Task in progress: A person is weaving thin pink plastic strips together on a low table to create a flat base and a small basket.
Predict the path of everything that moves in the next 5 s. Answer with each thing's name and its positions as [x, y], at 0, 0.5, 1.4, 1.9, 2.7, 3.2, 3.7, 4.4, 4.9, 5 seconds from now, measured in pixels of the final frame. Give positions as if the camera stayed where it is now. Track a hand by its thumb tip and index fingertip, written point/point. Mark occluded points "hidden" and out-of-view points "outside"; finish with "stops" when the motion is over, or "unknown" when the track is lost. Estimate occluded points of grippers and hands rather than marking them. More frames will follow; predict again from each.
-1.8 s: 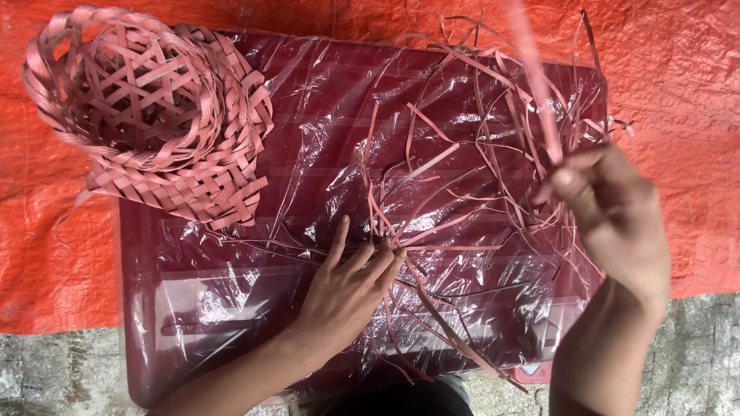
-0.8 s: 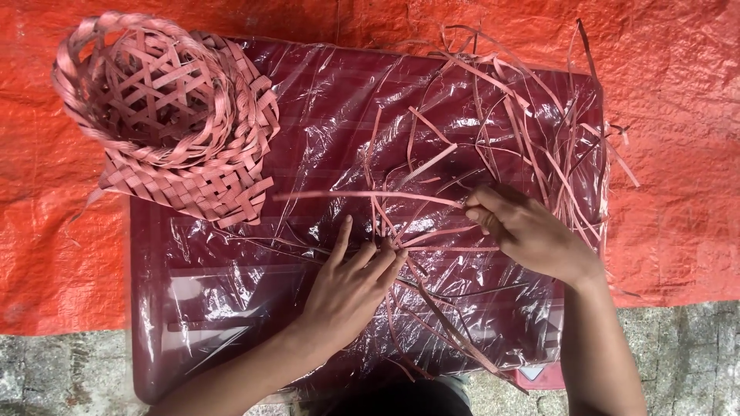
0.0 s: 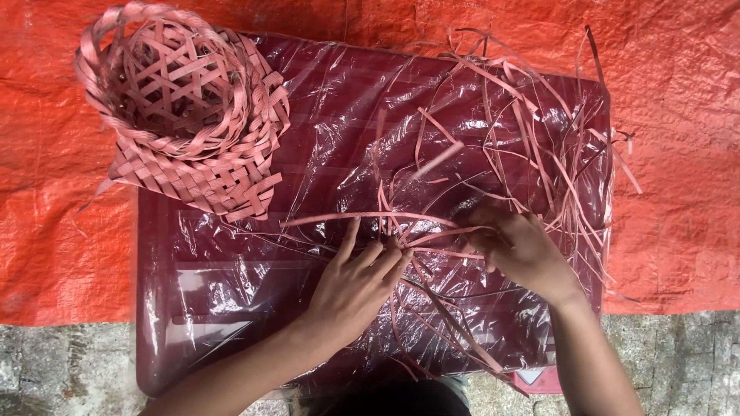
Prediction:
thin pink plastic strip: [370, 215] [387, 197] [401, 197] [397, 210] [412, 237] [418, 254] [416, 255] [417, 251] stops
right hand: [472, 234]/[457, 233] [457, 259]/[450, 250] [403, 276]/[396, 273] [486, 302]/[428, 270] [440, 324]/[450, 312] [410, 353]/[433, 314] [455, 263]/[442, 252] [420, 270]/[430, 250] [417, 269]/[426, 251] [414, 271]/[424, 254]

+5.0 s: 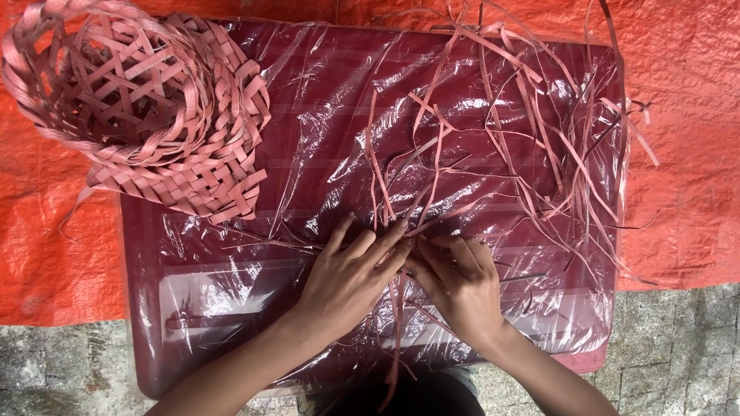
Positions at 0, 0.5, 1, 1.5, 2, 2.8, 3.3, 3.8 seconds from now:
right hand: [410, 262]/[421, 244] [409, 263]/[414, 247] [425, 281]/[419, 265] [415, 281]/[418, 270] [440, 274]/[423, 280] [445, 283]/[425, 275] [436, 299]/[413, 293] [419, 289]/[412, 278]

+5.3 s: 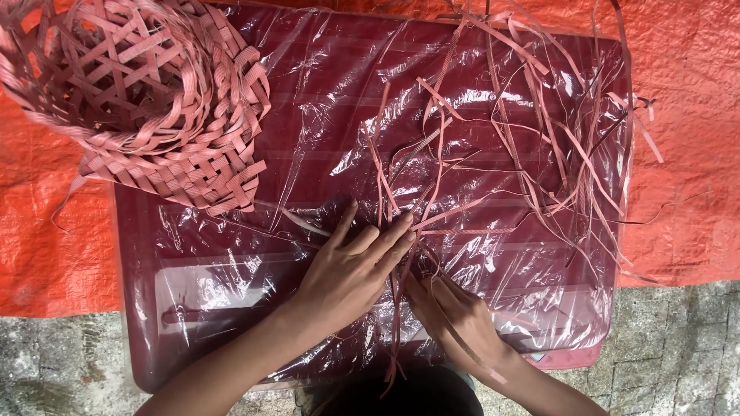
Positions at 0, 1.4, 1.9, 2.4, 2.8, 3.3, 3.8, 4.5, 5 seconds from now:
left hand: [377, 281]/[414, 236] [383, 278]/[415, 237] [379, 274]/[417, 236] [378, 274]/[413, 221] [380, 274]/[414, 226] [379, 275]/[418, 227] [399, 274]/[420, 225] stops
right hand: [420, 292]/[408, 278] [422, 293]/[413, 284] [447, 298]/[442, 284] [403, 278]/[427, 240] [404, 279]/[423, 239] [412, 276]/[420, 246] [408, 281]/[422, 245] [413, 284]/[420, 260] [413, 285]/[422, 256]

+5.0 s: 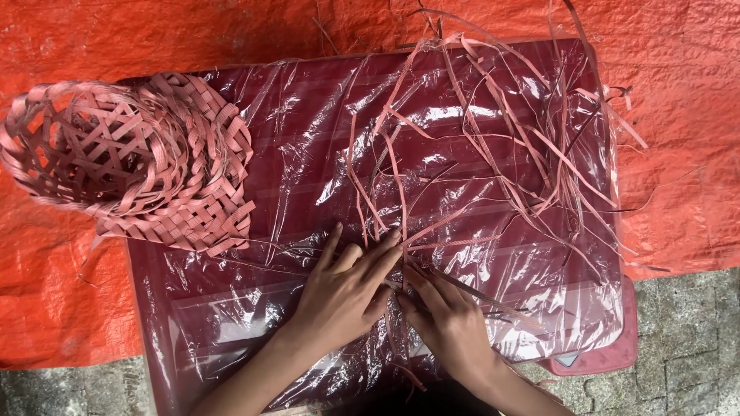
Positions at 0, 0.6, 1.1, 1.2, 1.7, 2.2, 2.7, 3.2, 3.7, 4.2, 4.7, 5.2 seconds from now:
long pink plastic strip: [469, 116] [469, 116] [469, 116] [469, 116] [469, 116] [469, 116] [469, 116] [469, 116] [469, 116] [469, 116] [469, 113] [540, 190]
left hand: [393, 292]/[402, 244] [391, 291]/[400, 242] [395, 293]/[393, 241] [395, 292]/[391, 241] [388, 294]/[394, 250] [384, 293]/[395, 249] [367, 291]/[404, 253] [363, 289]/[403, 252] [363, 295]/[409, 255] stops
right hand: [402, 300]/[407, 271] [403, 299]/[408, 273] [405, 299]/[409, 275] [403, 301]/[408, 273] [398, 303]/[408, 282] [398, 303]/[405, 280] [400, 304]/[403, 277] [399, 301]/[404, 278] [407, 318]/[400, 304] [473, 287]/[490, 255] [502, 198]/[511, 196] [642, 242]/[619, 237]

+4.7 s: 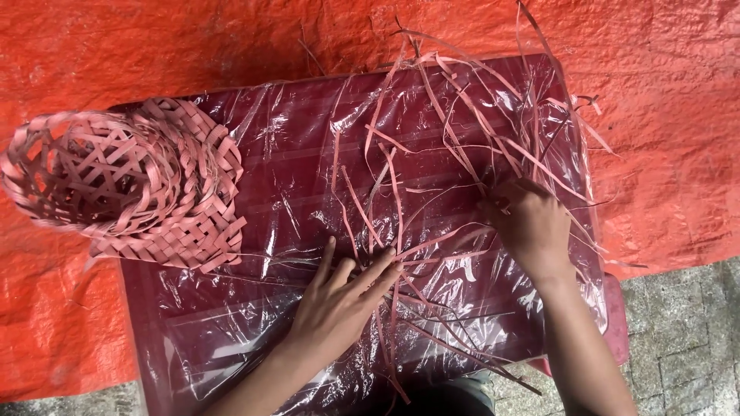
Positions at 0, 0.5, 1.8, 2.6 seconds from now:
long pink plastic strip: [446, 125] [514, 194] [526, 213] [535, 249]
right hand: [483, 203]/[491, 201] [610, 238]/[590, 235] [541, 178]/[540, 173] [540, 242]/[544, 252]

